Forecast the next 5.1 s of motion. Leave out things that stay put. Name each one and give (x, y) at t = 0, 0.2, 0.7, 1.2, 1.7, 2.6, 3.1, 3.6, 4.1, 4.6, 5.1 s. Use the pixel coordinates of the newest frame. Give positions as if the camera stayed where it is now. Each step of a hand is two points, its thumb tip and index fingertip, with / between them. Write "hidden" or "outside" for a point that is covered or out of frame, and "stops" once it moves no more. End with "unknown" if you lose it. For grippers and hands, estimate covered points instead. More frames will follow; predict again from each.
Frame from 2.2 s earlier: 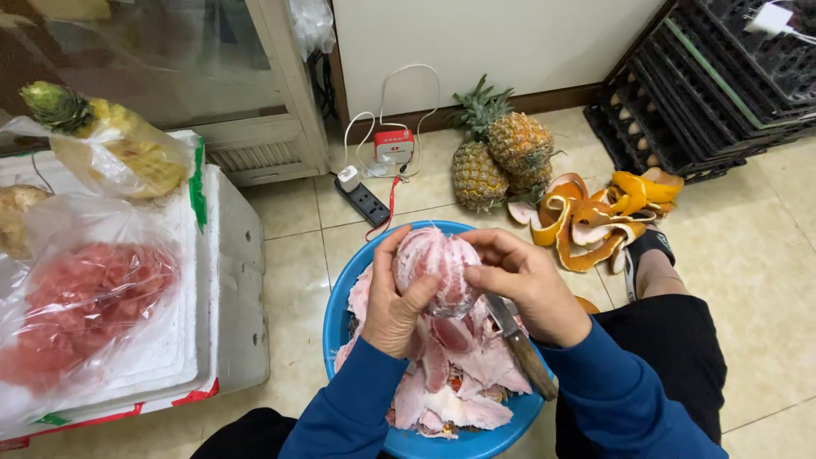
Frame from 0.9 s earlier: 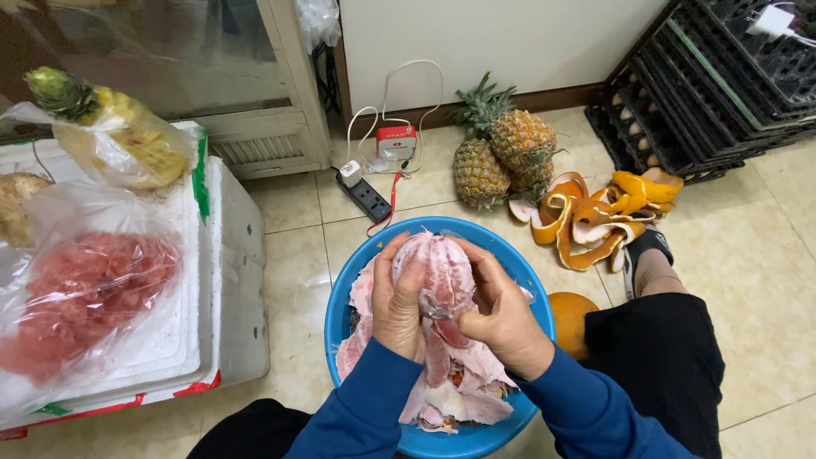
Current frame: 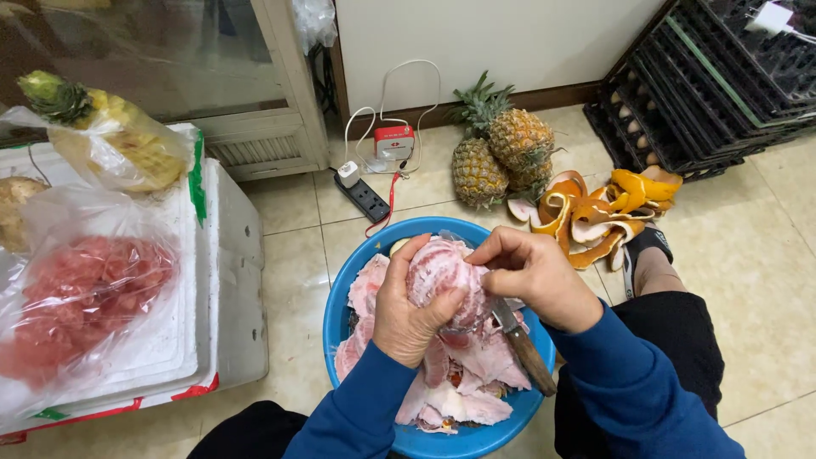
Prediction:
peeled pink pomelo: (445, 280) (451, 287) (440, 275) (441, 282) (446, 281) (450, 285) (400, 260) (426, 267) (425, 268) (425, 273) (427, 276)
left hand: (472, 297)/(429, 238) (479, 309)/(437, 243) (438, 266)/(413, 246) (428, 281)/(416, 251) (419, 278)/(415, 250) (482, 306)/(432, 248) (366, 235)/(368, 225) (431, 256)/(400, 227) (430, 266)/(397, 232) (412, 257)/(395, 232) (400, 247)/(399, 233)
right hand: (487, 284)/(473, 262) (481, 277)/(474, 267) (456, 256)/(450, 234) (458, 254)/(444, 240) (471, 241)/(455, 227) (469, 235)/(458, 239) (467, 291)/(462, 277) (449, 268)/(446, 233) (452, 287)/(442, 243) (454, 315)/(438, 243) (454, 324)/(437, 238)

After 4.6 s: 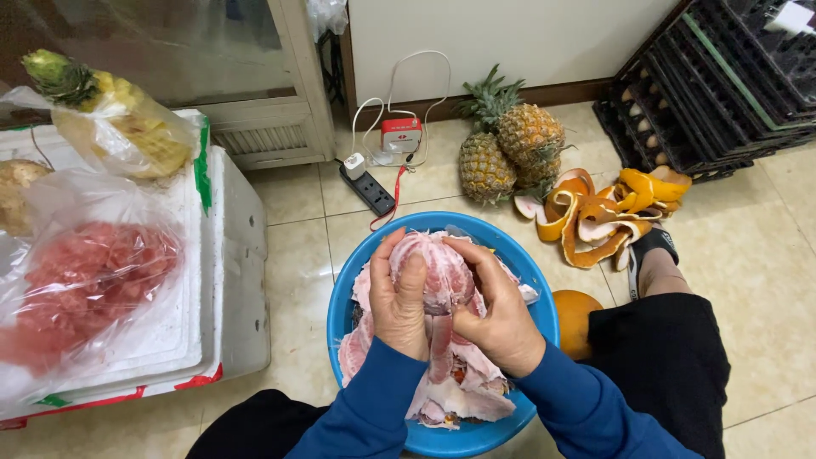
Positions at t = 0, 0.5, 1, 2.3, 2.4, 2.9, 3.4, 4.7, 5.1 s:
left hand: (421, 255)/(402, 229) (408, 245)/(406, 231) (455, 264)/(418, 227) (411, 255)/(416, 244) (409, 254)/(416, 243) (405, 250)/(421, 240) (480, 277)/(431, 231) (433, 248)/(418, 247) (432, 251)/(416, 249)
right hand: (461, 315)/(447, 241) (461, 324)/(446, 236) (468, 292)/(457, 250) (447, 261)/(438, 242) (447, 259)/(437, 241) (466, 238)/(451, 227) (454, 241)/(453, 228) (457, 283)/(451, 256) (457, 291)/(450, 263)

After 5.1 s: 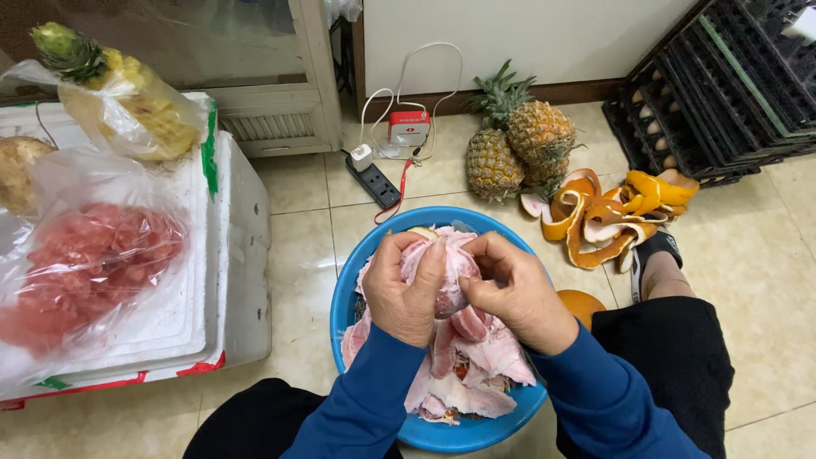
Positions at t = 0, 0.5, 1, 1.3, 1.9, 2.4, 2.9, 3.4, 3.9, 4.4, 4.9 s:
peeled pink pomelo: (441, 273) (438, 276) (434, 280) (445, 280) (456, 290) (442, 276) (441, 281) (446, 280) (423, 270) (446, 267) (443, 269)
left hand: (444, 245)/(427, 243) (424, 241)/(418, 243) (403, 229)/(411, 240) (426, 237)/(428, 247) (463, 261)/(449, 259) (412, 233)/(424, 246) (411, 238)/(421, 250) (417, 236)/(429, 244) (394, 233)/(409, 241) (430, 233)/(424, 233) (443, 241)/(429, 242)
right hand: (466, 287)/(459, 259) (462, 312)/(455, 264) (456, 331)/(443, 257) (461, 307)/(452, 236) (477, 279)/(474, 265) (441, 269)/(445, 230) (453, 252)/(446, 229) (446, 253)/(447, 228) (464, 276)/(477, 270) (454, 274)/(455, 233) (463, 273)/(460, 242)

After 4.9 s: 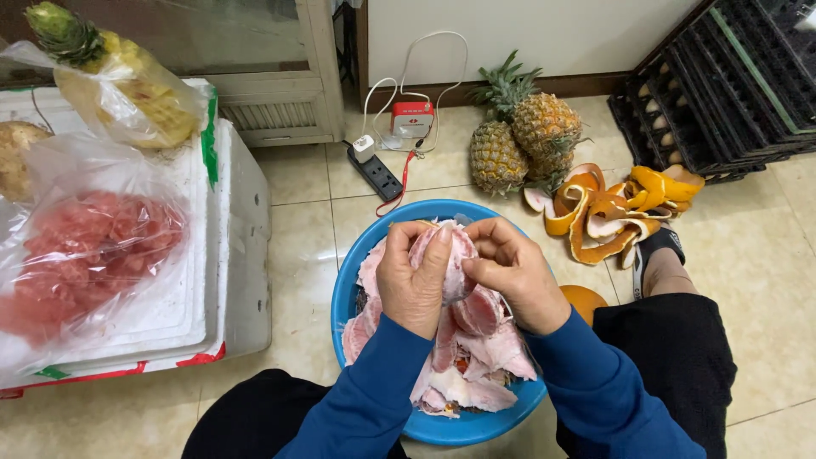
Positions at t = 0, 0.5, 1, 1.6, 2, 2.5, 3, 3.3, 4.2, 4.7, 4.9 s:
peeled pink pomelo: (447, 261) (443, 263) (436, 267) (460, 278) (467, 286) (444, 274) (450, 269) (447, 271) (422, 263) (446, 257) (455, 258)
left hand: (448, 233)/(434, 234) (425, 228)/(419, 232) (409, 220)/(411, 235) (462, 239)/(454, 253) (454, 244)/(453, 255) (413, 230)/(427, 250) (407, 227)/(420, 244) (413, 229)/(427, 243) (397, 222)/(405, 226) (427, 229)/(437, 225) (442, 234)/(447, 222)
right hand: (467, 266)/(464, 235) (458, 298)/(457, 240) (449, 321)/(459, 224) (477, 289)/(471, 251) (481, 248)/(480, 236) (455, 252)/(449, 224) (472, 234)/(448, 222) (449, 248)/(450, 224) (465, 281)/(472, 259) (455, 269)/(459, 220) (458, 263)/(460, 222)

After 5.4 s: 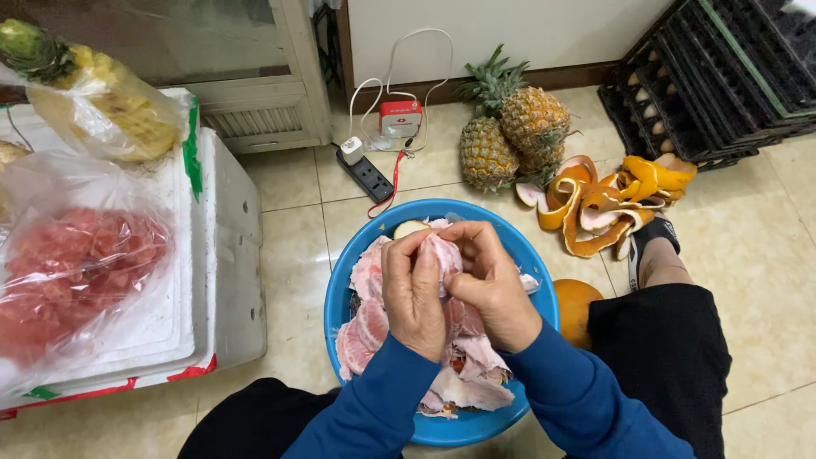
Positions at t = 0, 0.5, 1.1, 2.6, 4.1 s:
peeled pink pomelo: (441, 261) (433, 267) (448, 261) (451, 269) (475, 270)
left hand: (427, 250)/(434, 230) (405, 241)/(420, 228) (435, 240)/(436, 235) (452, 282)/(443, 228) (454, 292)/(464, 250)
right hand: (447, 282)/(444, 229) (441, 317)/(437, 229) (449, 282)/(443, 228) (467, 291)/(453, 244) (493, 239)/(483, 206)

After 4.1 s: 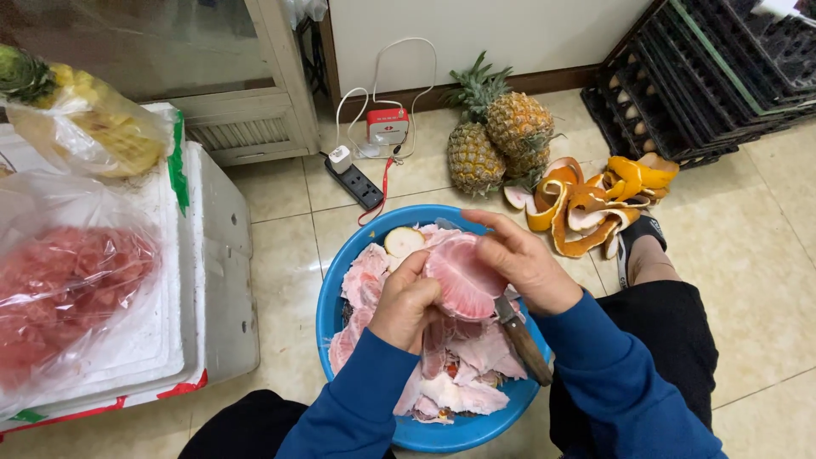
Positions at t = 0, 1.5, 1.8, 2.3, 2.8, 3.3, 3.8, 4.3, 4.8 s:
peeled pink pomelo: (462, 277) (397, 256) (404, 261) (426, 259) (433, 257) (427, 255) (428, 276) (431, 288) (405, 288)
wooden-handled knife: (515, 330) (515, 330) (515, 330) (515, 330) (515, 330) (515, 330) (515, 330) (528, 300) (517, 331)
pink pomelo segment: (477, 261) (466, 304) stops
left hand: (441, 299)/(451, 257) (385, 237)/(377, 225) (393, 236)/(384, 232) (414, 246)/(416, 228) (422, 244)/(422, 226) (417, 242)/(419, 219) (410, 248)/(404, 248) (407, 246)/(422, 259) (386, 243)/(415, 246)
right hand: (477, 246)/(467, 213) (547, 262)/(537, 261) (621, 250)/(601, 268) (702, 257)/(692, 266) (656, 258)/(659, 273) (676, 366)/(668, 337) (596, 323)/(602, 292) (518, 318)/(524, 300) (561, 384)/(556, 329)

